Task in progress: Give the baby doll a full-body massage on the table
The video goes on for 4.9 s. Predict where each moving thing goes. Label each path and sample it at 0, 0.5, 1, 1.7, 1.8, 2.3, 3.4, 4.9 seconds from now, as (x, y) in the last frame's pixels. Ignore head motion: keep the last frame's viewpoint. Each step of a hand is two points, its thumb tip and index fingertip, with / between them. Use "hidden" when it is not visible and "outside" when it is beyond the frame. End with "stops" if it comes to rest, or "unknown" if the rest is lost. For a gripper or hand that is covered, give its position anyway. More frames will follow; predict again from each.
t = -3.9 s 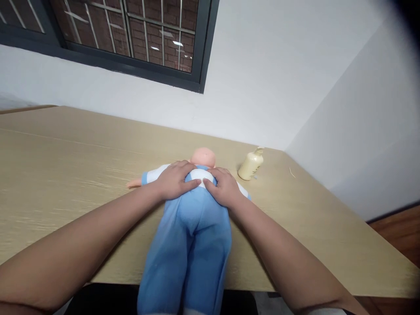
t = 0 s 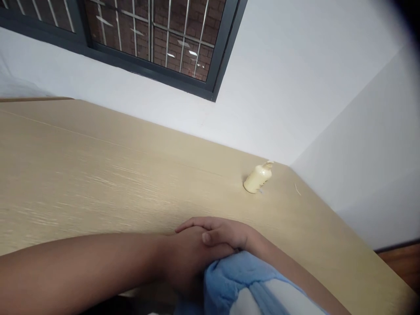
baby doll in blue overalls: (253, 287) (247, 299) (248, 306) stops
left hand: (220, 301)/(249, 261) (224, 294)/(247, 258) (223, 289)/(245, 260) (220, 291)/(247, 261) (219, 290)/(246, 261) (221, 291)/(247, 260) (224, 292)/(248, 261) (224, 292)/(247, 261)
right hand: (204, 242)/(180, 232) (199, 237)/(182, 234) stops

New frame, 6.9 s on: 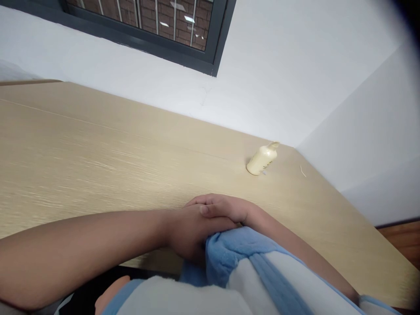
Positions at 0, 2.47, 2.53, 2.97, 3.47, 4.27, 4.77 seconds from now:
baby doll in blue overalls: (249, 272) (237, 200) (235, 199) (219, 197) (207, 190) stops
left hand: (222, 265)/(249, 236) (223, 200)/(231, 192) (223, 198)/(230, 194) (209, 179)/(218, 166) (204, 162)/(205, 160) (201, 160)/(190, 173) (199, 160)/(184, 177)

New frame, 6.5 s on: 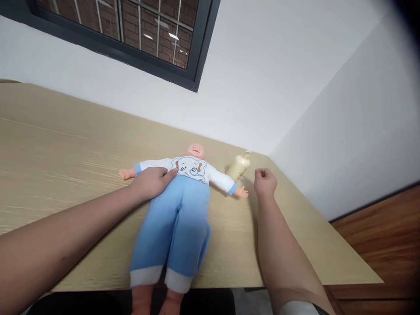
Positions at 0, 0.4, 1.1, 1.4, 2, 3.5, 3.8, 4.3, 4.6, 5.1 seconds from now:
baby doll in blue overalls: (182, 197) (182, 197) (182, 197) (182, 197) (182, 197) (181, 207) (180, 210) stops
left hand: (178, 169)/(166, 185) (178, 169)/(166, 185) (178, 169)/(164, 185) (178, 169)/(165, 185) (175, 169)/(171, 161) unknown
right hand: (257, 171)/(255, 172) (246, 179)/(244, 181) (249, 186)/(244, 182) (249, 187)/(243, 181) (266, 174)/(261, 169) (196, 154)/(193, 156) (194, 157)/(195, 154) (198, 160)/(198, 154) (193, 159)/(196, 154) (198, 162)/(196, 154)

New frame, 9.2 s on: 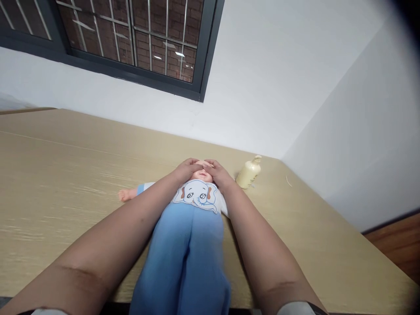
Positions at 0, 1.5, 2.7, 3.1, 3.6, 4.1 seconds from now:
left hand: (206, 167)/(202, 164) (198, 169)/(198, 160) (199, 174)/(200, 159) (205, 178)/(199, 159) (204, 176)/(204, 162) (202, 174)/(200, 159)
right hand: (203, 165)/(204, 162) (207, 173)/(209, 158) (209, 174)/(208, 159) (202, 177)/(209, 159) (203, 178)/(209, 158) (204, 174)/(210, 158)

